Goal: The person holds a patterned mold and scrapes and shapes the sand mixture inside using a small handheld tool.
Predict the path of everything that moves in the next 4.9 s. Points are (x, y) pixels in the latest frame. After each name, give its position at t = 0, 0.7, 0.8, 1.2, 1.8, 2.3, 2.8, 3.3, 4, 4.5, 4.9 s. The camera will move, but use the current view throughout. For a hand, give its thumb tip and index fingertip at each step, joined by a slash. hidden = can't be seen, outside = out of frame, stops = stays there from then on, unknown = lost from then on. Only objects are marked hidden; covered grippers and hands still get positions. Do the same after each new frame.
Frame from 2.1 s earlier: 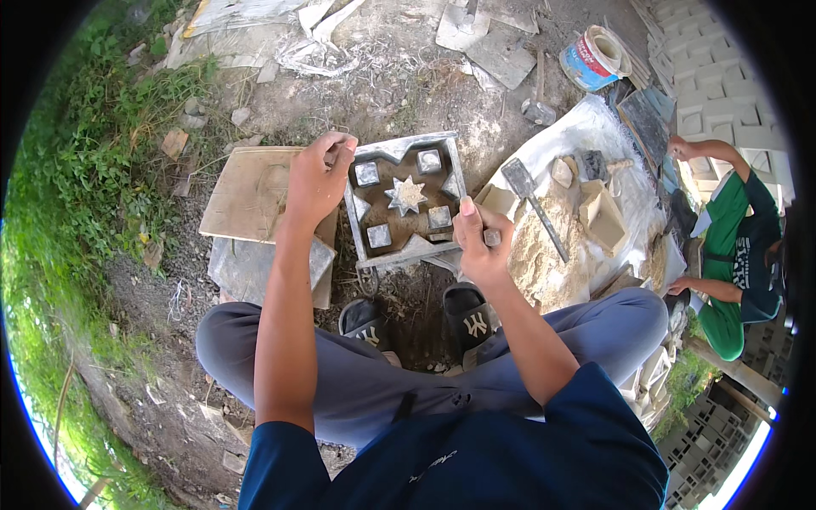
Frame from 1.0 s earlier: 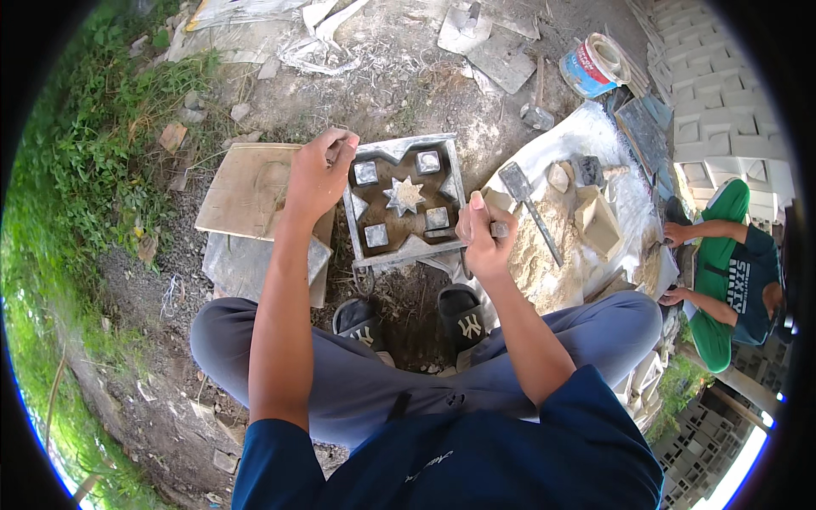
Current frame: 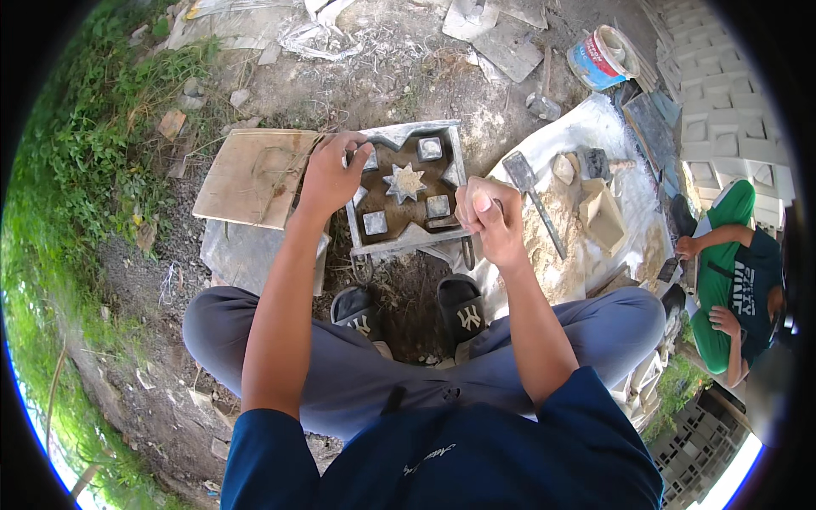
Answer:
small metal tamping tool with a flat head: (459, 222) (463, 242) (457, 234) (452, 227) (451, 219) (453, 220) (448, 221) (448, 222) (461, 217) (445, 203) (424, 200)
left hand: (368, 148)/(361, 138) (356, 194)/(348, 203) (356, 196)/(347, 206) (355, 197)/(346, 214) (354, 198)/(345, 213) (356, 197)/(348, 214) (356, 199)/(346, 217) (356, 200)/(346, 216) (356, 198)/(352, 221) stops
right hand: (474, 188)/(472, 223) (504, 257)/(504, 286) (485, 254)/(490, 284) (488, 261)/(489, 290) (475, 235)/(481, 262) (479, 223)/(482, 261) (458, 229)/(471, 257) (457, 233)/(474, 260) (542, 203)/(525, 231) (535, 184)/(506, 208) (473, 172)/(464, 200)

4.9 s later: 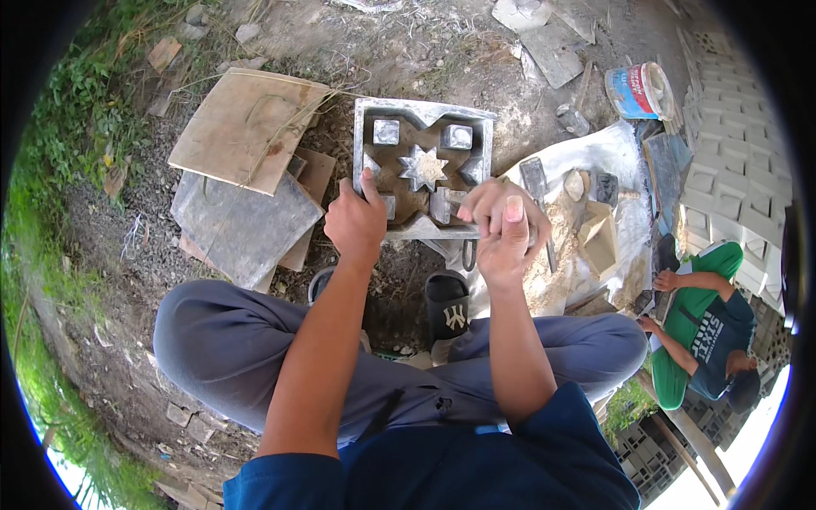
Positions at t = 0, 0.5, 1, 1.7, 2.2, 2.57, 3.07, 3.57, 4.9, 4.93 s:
small metal tamping tool with a flat head: (465, 210) (471, 215) (461, 206) (462, 216) (460, 231) (448, 214) (446, 218) (452, 223) (413, 197) (411, 197)
right hand: (533, 197)/(507, 220) (523, 215)/(508, 254) (485, 195)/(479, 233) (496, 205)/(497, 250) (489, 256)/(496, 277) (495, 245)/(491, 262) (490, 257)/(495, 267) (507, 231)/(499, 257) (484, 167)/(471, 214) (483, 167)/(471, 215)

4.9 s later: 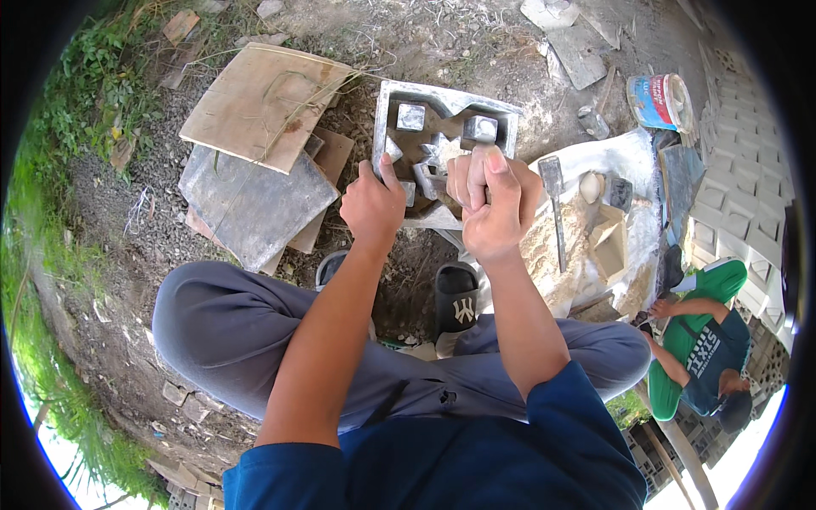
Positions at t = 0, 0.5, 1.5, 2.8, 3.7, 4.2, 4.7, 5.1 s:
small metal tamping tool with a flat head: (446, 185) (449, 210) (457, 192) (461, 200) (441, 179) (432, 158) (441, 156) (433, 155)
right hand: (525, 163)/(505, 210) (505, 196)/(487, 238) (503, 181)/(516, 227) (508, 234)/(524, 240) (467, 155)/(473, 195) (453, 95)/(450, 153) (483, 101)/(467, 156) (477, 99)/(462, 159)

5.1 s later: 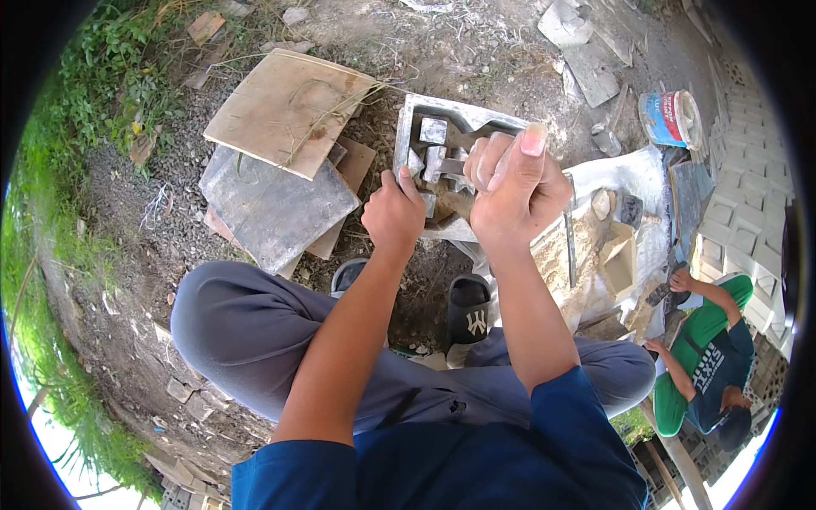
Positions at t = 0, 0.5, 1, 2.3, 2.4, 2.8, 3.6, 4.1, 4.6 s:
small metal tamping tool with a flat head: (458, 167) (453, 161) (451, 168) (471, 154) (468, 154) (454, 146) (451, 150) (442, 146) (452, 150)
right hand: (501, 117)/(484, 171) (503, 130)/(491, 183) (478, 128)/(479, 183) (516, 89)/(495, 133) (492, 90)/(486, 139) (443, 66)/(450, 121) (468, 87)/(471, 141) (431, 85)/(444, 132) (459, 101)/(464, 152)

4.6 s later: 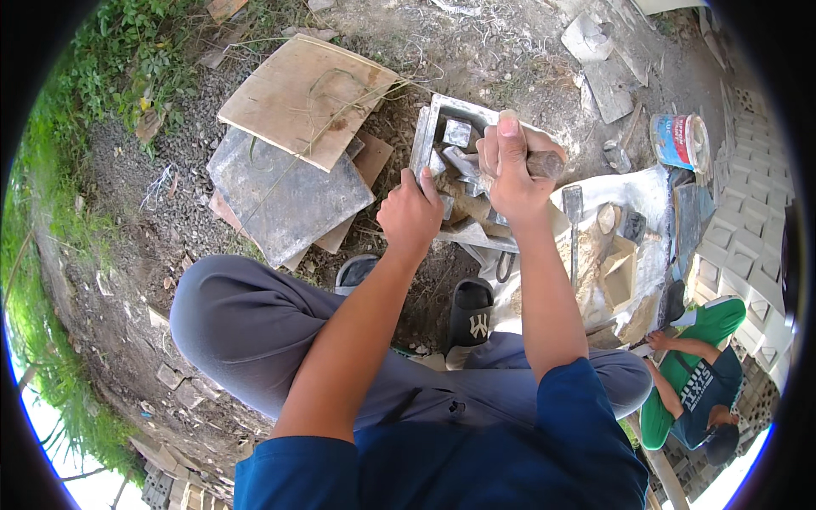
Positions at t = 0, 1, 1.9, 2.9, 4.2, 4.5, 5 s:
small metal tamping tool with a flat head: (479, 162) (470, 164) (484, 211) (480, 196) (480, 209) (482, 206) (494, 209)
right hand: (492, 116)/(489, 165) (478, 114)/(480, 157) (559, 260)/(517, 250) (496, 264)/(481, 280) (499, 274)/(473, 285) (493, 281)/(463, 289) (510, 289)/(478, 297)

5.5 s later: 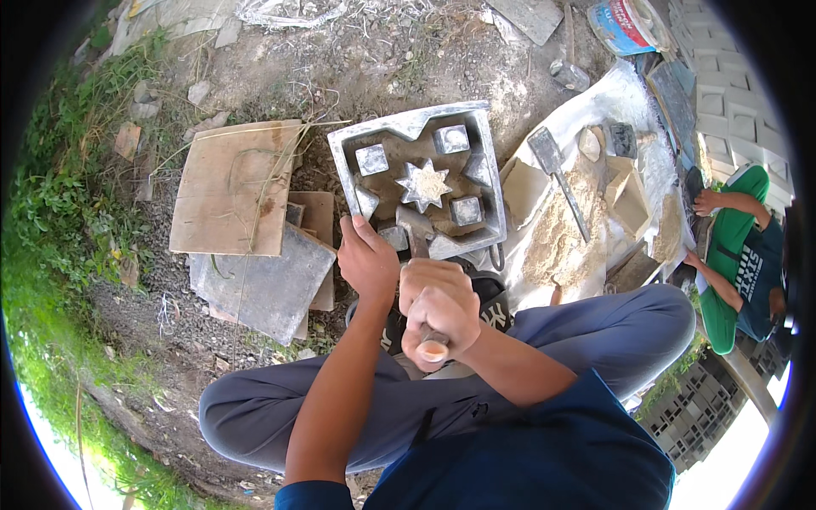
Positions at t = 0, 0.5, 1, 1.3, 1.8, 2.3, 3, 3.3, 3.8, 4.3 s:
small metal tamping tool with a flat head: (420, 249) (441, 251) (465, 256) (454, 264) (434, 281) (415, 297) (404, 288) (418, 284) (422, 289) (411, 295)
right hand: (438, 366)/(429, 329) (470, 341)/(463, 321) (566, 296)/(499, 287) (538, 254)/(499, 284) (492, 285)/(497, 296) (496, 292)/(483, 309) (388, 229)/(434, 265) (434, 234)/(444, 269) (440, 261)/(449, 283) (411, 262)/(440, 286)

